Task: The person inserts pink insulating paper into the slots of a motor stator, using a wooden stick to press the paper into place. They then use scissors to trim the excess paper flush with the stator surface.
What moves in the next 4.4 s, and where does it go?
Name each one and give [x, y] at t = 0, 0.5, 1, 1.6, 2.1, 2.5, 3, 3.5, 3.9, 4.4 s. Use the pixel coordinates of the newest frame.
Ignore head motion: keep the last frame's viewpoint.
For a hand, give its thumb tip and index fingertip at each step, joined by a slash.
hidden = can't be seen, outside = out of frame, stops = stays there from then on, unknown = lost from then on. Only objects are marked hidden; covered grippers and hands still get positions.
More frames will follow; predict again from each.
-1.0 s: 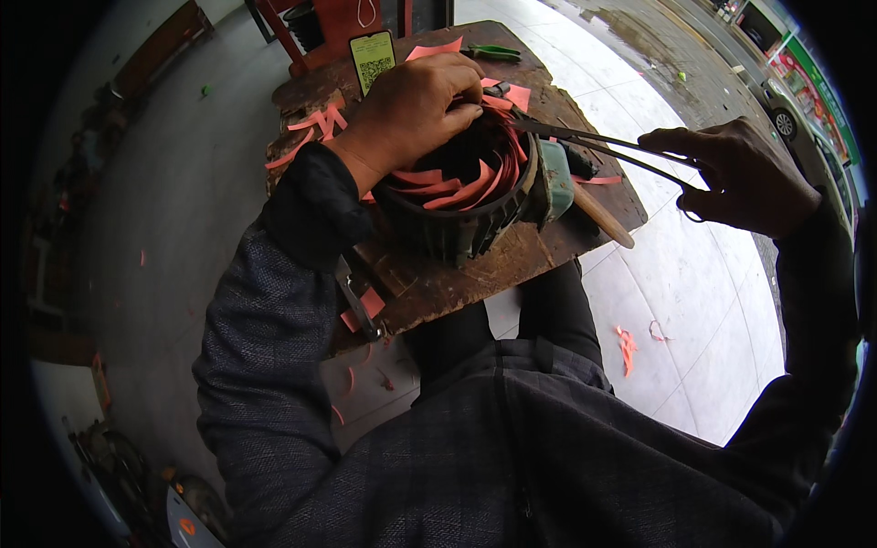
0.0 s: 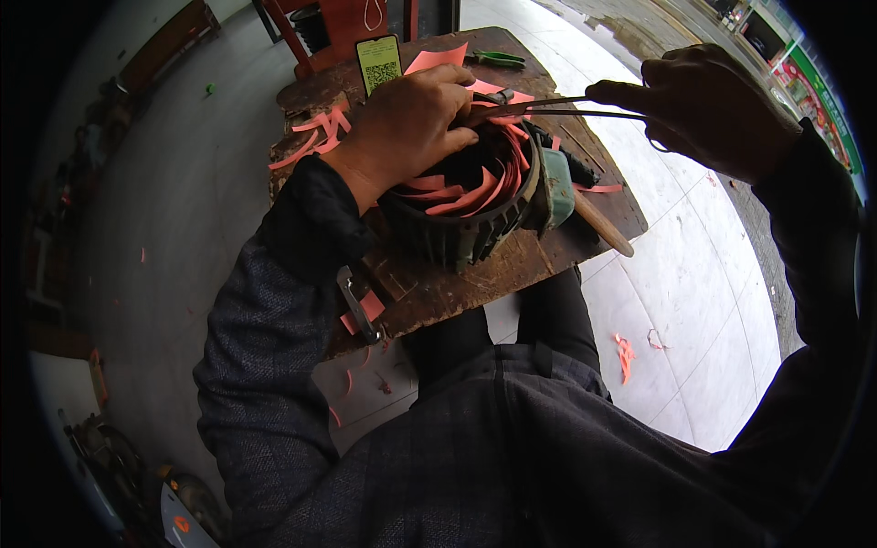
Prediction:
long metal scissors: [569, 107] [580, 104] [574, 104] [560, 119] [540, 122] [539, 126] [615, 95] [530, 69] [522, 78] [624, 142]
left hand: [465, 128]/[458, 111] [468, 115]/[464, 106] [467, 114]/[465, 109] [467, 114]/[466, 109] [464, 111]/[460, 107] [462, 112]/[455, 108] [361, 36]/[353, 1] [480, 115]/[491, 102] [489, 114]/[495, 110] [420, 82]/[423, 66]
right hand: [658, 125]/[603, 87] [680, 126]/[625, 86] [670, 117]/[618, 81] [643, 138]/[619, 98] [591, 146]/[603, 126] [596, 141]/[600, 122] [669, 155]/[650, 108] [522, 158]/[526, 104] [514, 156]/[511, 104] [645, 210]/[638, 162]

